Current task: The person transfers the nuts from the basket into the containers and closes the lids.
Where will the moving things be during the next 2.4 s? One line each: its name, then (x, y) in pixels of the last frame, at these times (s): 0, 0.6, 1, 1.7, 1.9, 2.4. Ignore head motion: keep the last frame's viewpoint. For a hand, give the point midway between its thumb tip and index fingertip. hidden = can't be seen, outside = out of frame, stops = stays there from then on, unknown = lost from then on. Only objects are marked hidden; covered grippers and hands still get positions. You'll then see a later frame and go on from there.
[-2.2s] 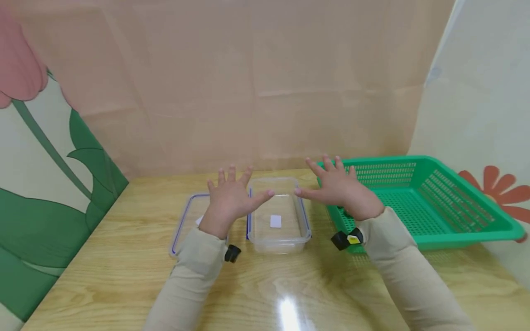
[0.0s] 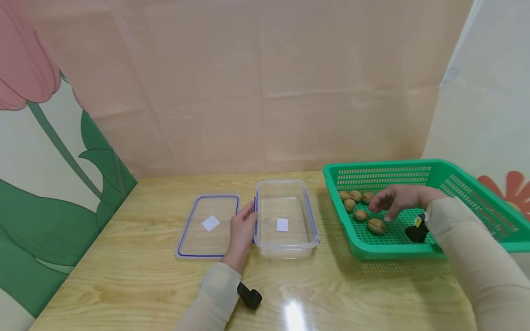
large brown walnut: (377, 226) (377, 226) (376, 225) (377, 213) (375, 206) (368, 192)

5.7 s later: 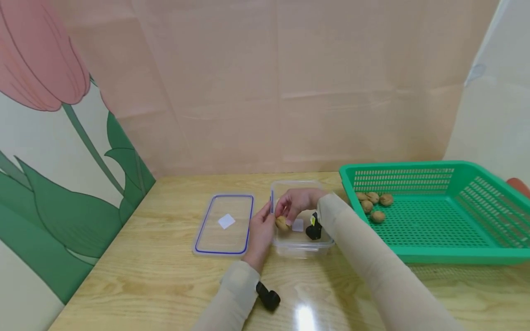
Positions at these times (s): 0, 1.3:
right hand: (292, 221) (300, 197)

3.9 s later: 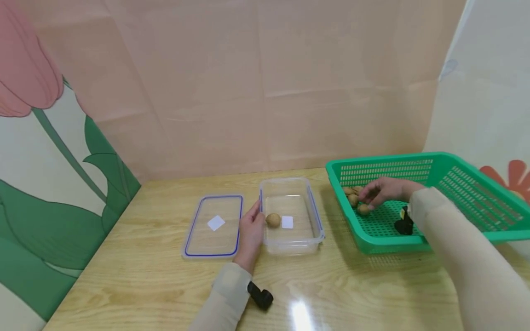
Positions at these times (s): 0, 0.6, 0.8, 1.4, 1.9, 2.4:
small brown walnut: (363, 209) (362, 207) (362, 206) (364, 194) (368, 184) (364, 172)
right hand: (375, 204) (371, 208) (371, 208) (374, 195) (378, 184) (374, 173)

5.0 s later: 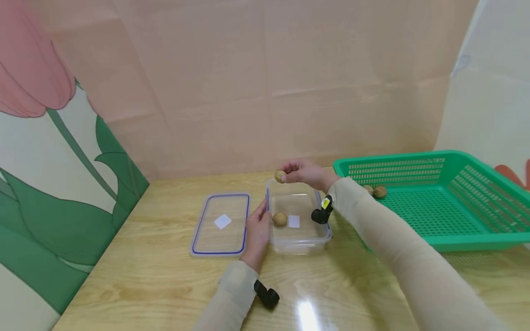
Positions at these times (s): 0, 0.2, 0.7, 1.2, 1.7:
small brown walnut: (281, 176) (279, 184) (278, 200) (277, 207) (278, 208)
right hand: (290, 177) (288, 185) (288, 202) stops

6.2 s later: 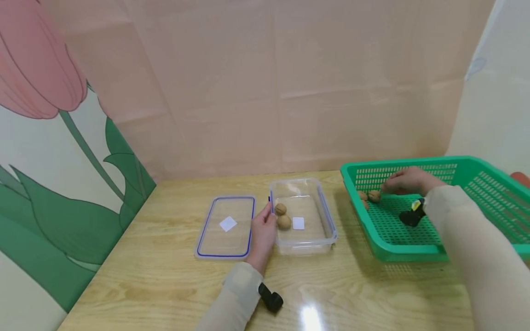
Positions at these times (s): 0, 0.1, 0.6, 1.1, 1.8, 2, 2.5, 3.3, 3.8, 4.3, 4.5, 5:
brown walnut: hidden (385, 184) (373, 175) (364, 162) (338, 161) (325, 169) (298, 184) (289, 215) (283, 234) stops

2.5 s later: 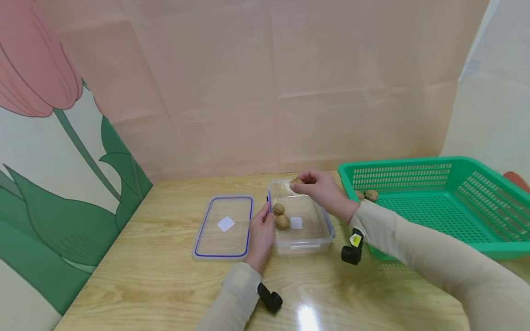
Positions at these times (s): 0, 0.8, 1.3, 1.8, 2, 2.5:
brown walnut: (296, 184) (287, 215) (282, 233) stops
right hand: (304, 184) (291, 221) (289, 232) (290, 232) (293, 220) (312, 185)

